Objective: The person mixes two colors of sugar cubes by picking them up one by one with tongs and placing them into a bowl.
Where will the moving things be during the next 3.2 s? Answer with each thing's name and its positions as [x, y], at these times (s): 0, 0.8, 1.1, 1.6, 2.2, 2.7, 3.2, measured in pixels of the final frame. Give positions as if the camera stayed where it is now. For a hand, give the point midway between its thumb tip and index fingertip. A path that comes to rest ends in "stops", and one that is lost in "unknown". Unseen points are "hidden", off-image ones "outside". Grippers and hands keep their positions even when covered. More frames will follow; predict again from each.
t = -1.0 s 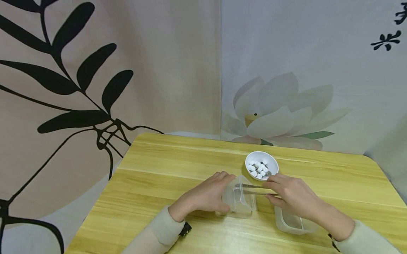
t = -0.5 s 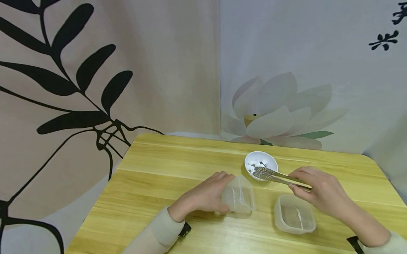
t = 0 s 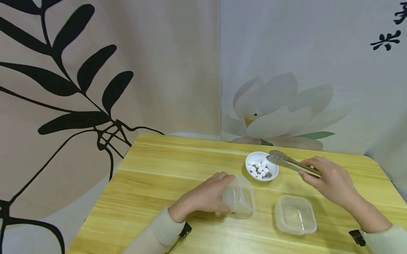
metal tongs: [294, 164] [308, 168] [317, 173] [316, 182] [315, 189] [314, 192] [317, 195]
clear plastic container: [239, 195] [236, 196] [234, 195] [231, 193] [227, 193] stops
left hand: [228, 192] [224, 192] [219, 191] [218, 193] [215, 193] [212, 195] [205, 192]
right hand: [297, 170] [310, 174] [318, 178] [317, 189] [315, 192] [314, 196] [323, 187]

